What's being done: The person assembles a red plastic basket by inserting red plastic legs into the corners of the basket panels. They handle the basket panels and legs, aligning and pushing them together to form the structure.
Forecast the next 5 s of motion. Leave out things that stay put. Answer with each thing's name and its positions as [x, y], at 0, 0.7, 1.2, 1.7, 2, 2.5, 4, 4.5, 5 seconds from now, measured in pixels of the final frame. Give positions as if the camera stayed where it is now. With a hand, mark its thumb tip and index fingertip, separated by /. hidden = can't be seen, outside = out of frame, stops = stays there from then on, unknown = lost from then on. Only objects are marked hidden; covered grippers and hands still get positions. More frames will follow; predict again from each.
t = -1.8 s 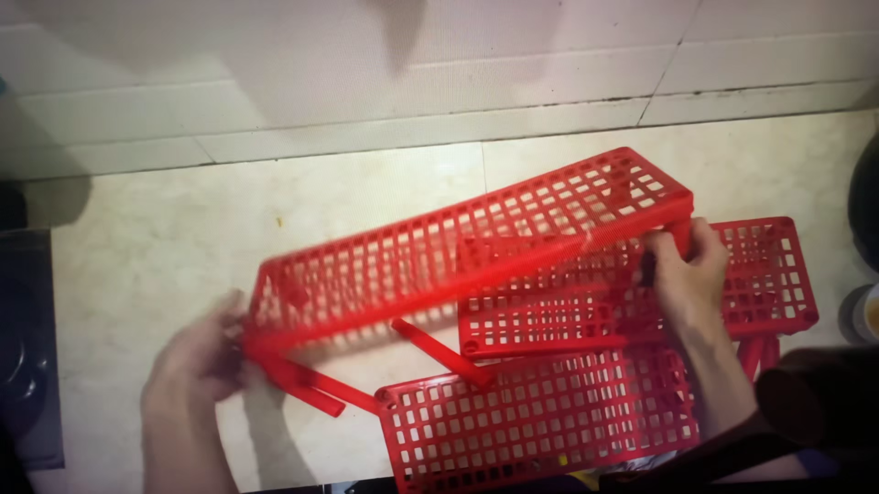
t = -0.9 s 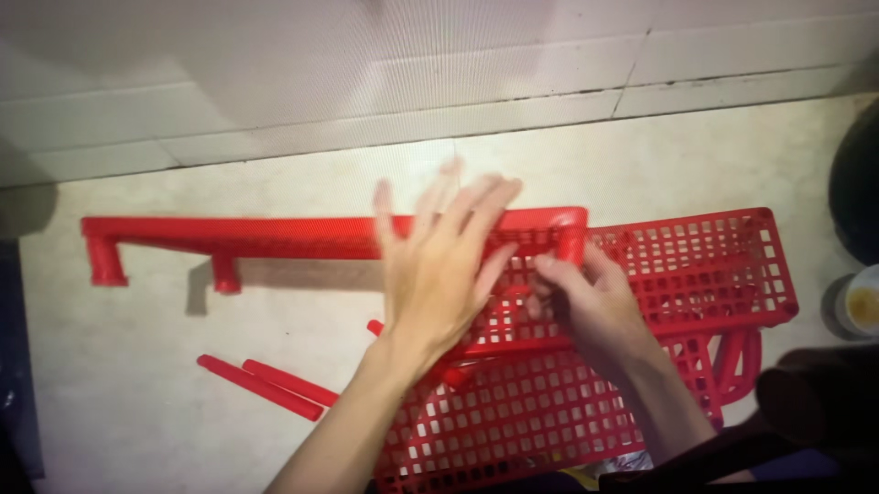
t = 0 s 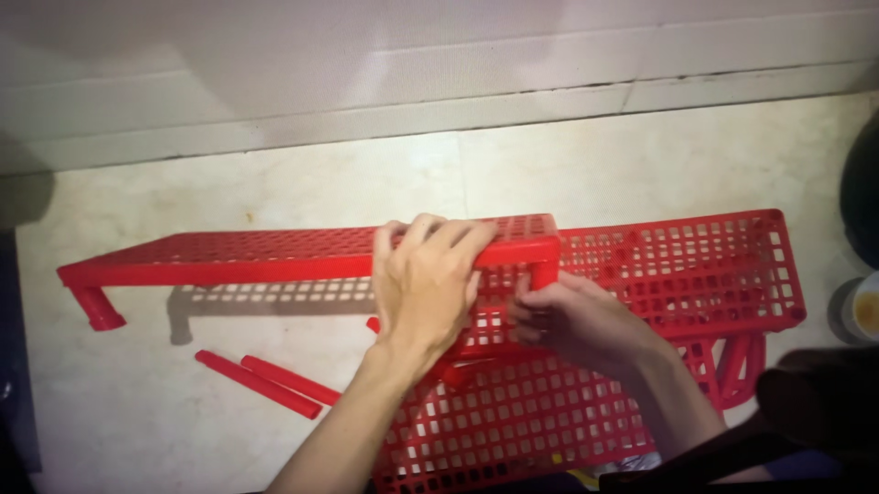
red lattice basket panel: [316, 252] [328, 266] [326, 267] [338, 266] [338, 264] [350, 254] [426, 235] [402, 236] [339, 242]
short red plastic foot cap: [544, 281] [553, 308] [554, 301] [566, 297] [565, 296] [576, 291] hidden hidden [606, 269]
short red plastic foot cap: hidden hidden hidden hidden hidden hidden [631, 213] [589, 262] [520, 321]
left hand: [477, 266]/[490, 228] [487, 265]/[499, 255] [495, 263]/[505, 249] [513, 255]/[515, 245] [508, 249]/[516, 238] [522, 256]/[528, 246] [454, 309]/[480, 287] [419, 357]/[405, 303] [424, 331]/[399, 316]
right hand: [521, 295]/[528, 299] [525, 319]/[542, 325] [529, 311]/[542, 317] [553, 282]/[553, 317] [537, 299]/[559, 310] [550, 298]/[583, 318] [587, 257]/[634, 194] [544, 287]/[540, 260] [493, 334]/[506, 332]

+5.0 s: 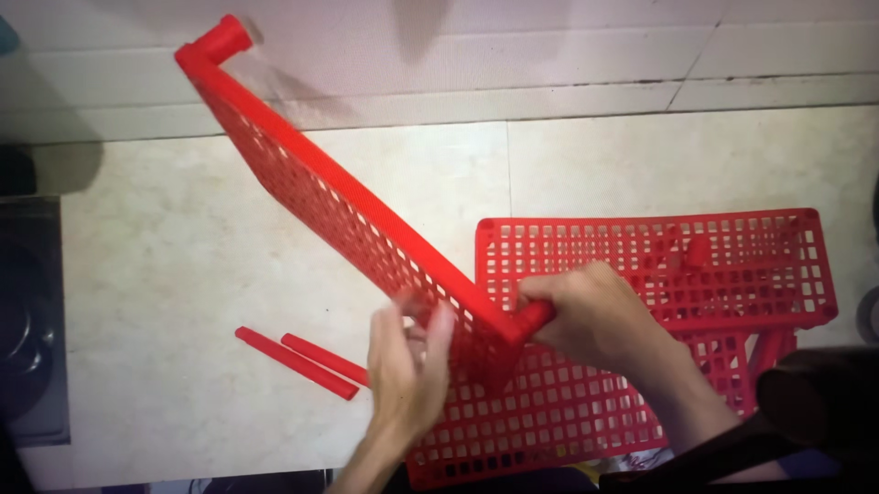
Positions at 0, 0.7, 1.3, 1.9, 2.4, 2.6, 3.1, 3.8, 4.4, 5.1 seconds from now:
red lattice basket panel: [360, 226] [337, 210] [347, 202] [343, 203] [342, 200] [341, 200] [339, 201] [339, 200] [324, 211] [296, 264]
short red plastic foot cap: [538, 314] [531, 314] [529, 323] [528, 316] [531, 314] [532, 307] [520, 317] [516, 319] [562, 308] [577, 275]
left hand: [440, 319]/[414, 304] [478, 268]/[370, 253] [481, 267]/[375, 256] [475, 271]/[374, 255] [471, 272]/[370, 251] [471, 270]/[370, 251] [470, 269]/[371, 253] [466, 272]/[369, 251] [431, 291]/[369, 249] [343, 347]/[325, 329]
right hand: [510, 325]/[523, 324] [523, 279]/[538, 329] [521, 297]/[533, 342] [517, 284]/[536, 339] [514, 300]/[528, 337] [519, 310]/[520, 326] [513, 295]/[533, 338] [508, 299]/[528, 334] [552, 317]/[565, 297] [587, 288]/[597, 262]

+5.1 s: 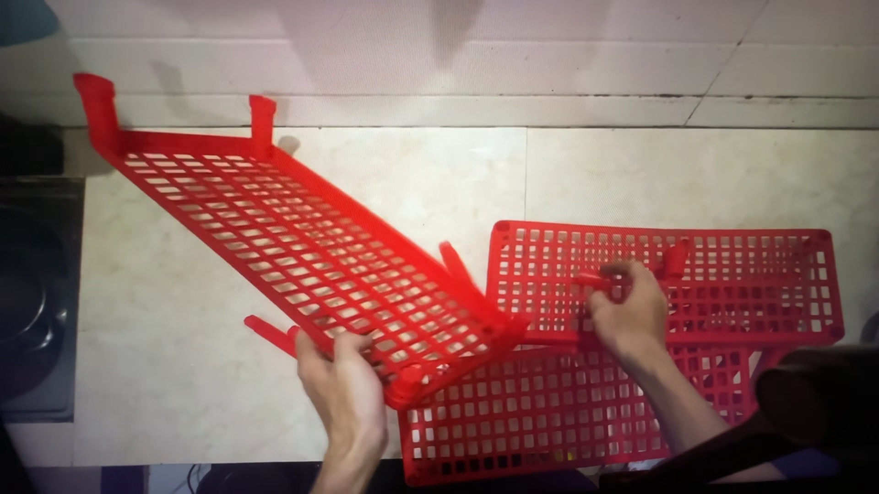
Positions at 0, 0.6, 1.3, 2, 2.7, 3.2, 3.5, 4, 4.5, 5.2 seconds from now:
red lattice basket panel: [313, 258] [420, 240] [456, 252] [477, 244] [382, 291] stops
short red plastic foot cap: [593, 281] [576, 290] [510, 329] [446, 368] stops
short red plastic foot cap: [96, 96] [96, 96] [96, 96] [679, 197] [615, 277] [616, 282] stops
left hand: [356, 342]/[338, 324] [391, 347]/[394, 328] [331, 322]/[333, 315] [299, 316]/[305, 285] [493, 286]/[488, 248] [513, 273]/[523, 252] [515, 270]/[527, 252] [514, 271]/[530, 251] [519, 275]/[531, 250] [526, 271]/[538, 243]
right hand: [598, 296]/[609, 271] [584, 275]/[569, 273] [610, 262]/[628, 247] [684, 193]/[661, 201] [596, 279]/[620, 294] [587, 292]/[626, 307] [586, 302]/[614, 314] [596, 285]/[588, 307] [575, 292]/[615, 313] [598, 288]/[593, 310]

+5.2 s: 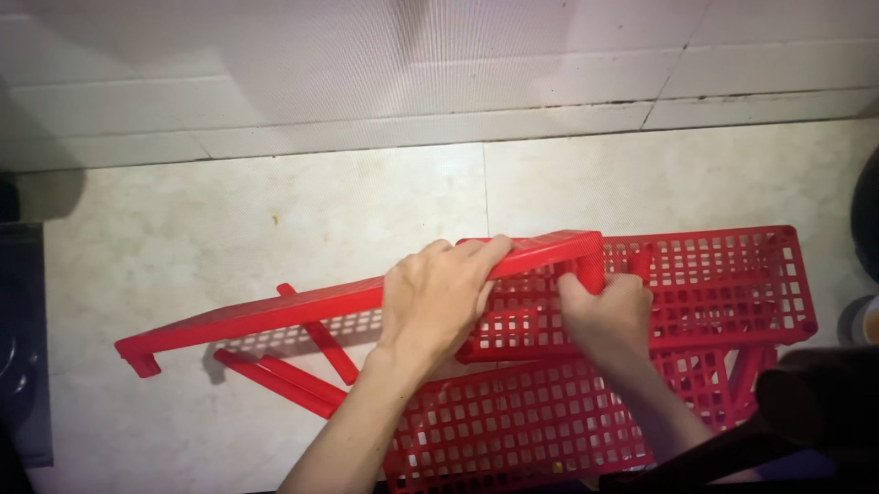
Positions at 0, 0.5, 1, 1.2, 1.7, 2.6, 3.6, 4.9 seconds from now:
red lattice basket panel: [360, 298] [353, 295] [356, 291] [353, 290] [365, 272] [422, 272] [402, 256] [397, 255]
short red plastic foot cap: [591, 279] [581, 281] [584, 270] [580, 262] [578, 288] hidden [610, 257] [610, 257]
short red plastic foot cap: hidden hidden hidden hidden hidden [615, 248] [576, 293] [577, 311]
left hand: [496, 273]/[506, 245] [492, 265]/[491, 250] [481, 256]/[490, 244] [483, 246]/[488, 234] [462, 233]/[487, 214] [457, 384]/[458, 273] [508, 330]/[507, 253] [538, 324]/[513, 247]
right hand: [572, 284]/[569, 306] [587, 264]/[557, 278] [560, 267]/[579, 256] [568, 268]/[566, 268] [577, 299]/[589, 274] [576, 259]/[577, 246] [540, 311]/[555, 323] [546, 314]/[570, 307]

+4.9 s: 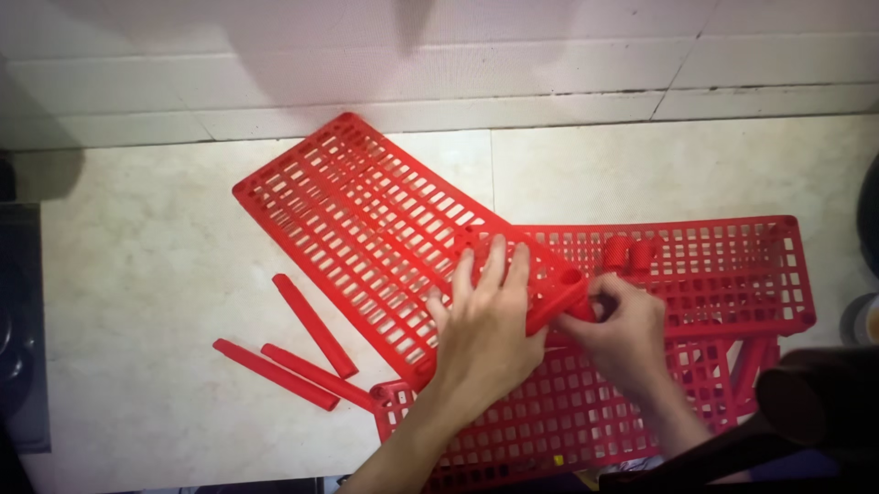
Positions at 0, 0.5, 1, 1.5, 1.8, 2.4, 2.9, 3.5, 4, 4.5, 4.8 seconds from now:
red lattice basket panel: [401, 250] [408, 247] [419, 239] [436, 244] [433, 248] [380, 181] [399, 179] stops
red lattice basket panel: [635, 280] [635, 280] [635, 280] [635, 280] [635, 280] [635, 280] [635, 280] [638, 295] [613, 289] [572, 311] [567, 319]
short red plastic foot cap: [584, 309] [622, 315] [623, 329] [640, 298] [664, 291] [630, 303] [611, 310] [608, 311] [630, 257] [599, 268] [571, 267]
left hand: [541, 322]/[517, 243] [562, 340]/[530, 250] [570, 311]/[525, 256] [408, 291]/[401, 310] [416, 282]/[425, 286] [381, 220]/[394, 215] [440, 261]/[432, 259] [456, 303]/[453, 322] [416, 314]/[429, 319] [374, 315]/[394, 316] [385, 318]/[405, 327]
right hand: [549, 311]/[573, 305] [599, 299]/[599, 295] [614, 298]/[601, 301] [604, 304]/[632, 268] [627, 285]/[645, 266] [592, 300]/[581, 288] [583, 317]/[593, 308] [585, 316]/[594, 305] [626, 269]/[636, 239] [597, 279]/[613, 255] [566, 280]/[577, 261]

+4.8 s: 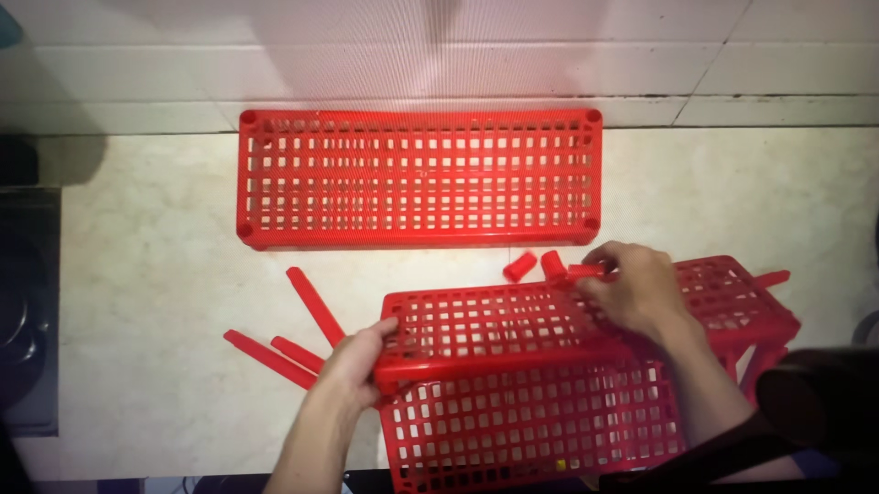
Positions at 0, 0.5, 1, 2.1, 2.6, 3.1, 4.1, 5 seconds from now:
red lattice basket panel: [584, 322] [544, 325] [488, 299] [451, 157] [439, 170] stops
red lattice basket panel: [541, 420] [541, 420] [541, 420] [541, 420] [558, 417] [552, 409] [549, 375] [481, 284]
left hand: [396, 318]/[416, 327] [363, 311]/[372, 323] [283, 296]/[307, 305] [407, 328]/[403, 330] [454, 412]/[417, 375] [448, 394]/[423, 369] [386, 305]/[368, 316] [262, 179]/[245, 204]
right hand: [578, 285]/[589, 266] [582, 262]/[588, 243] [675, 234]/[694, 223] [647, 208]/[619, 209] [642, 226]/[656, 213] [688, 275]/[688, 264] [756, 317]/[751, 309] [681, 302]/[672, 287]

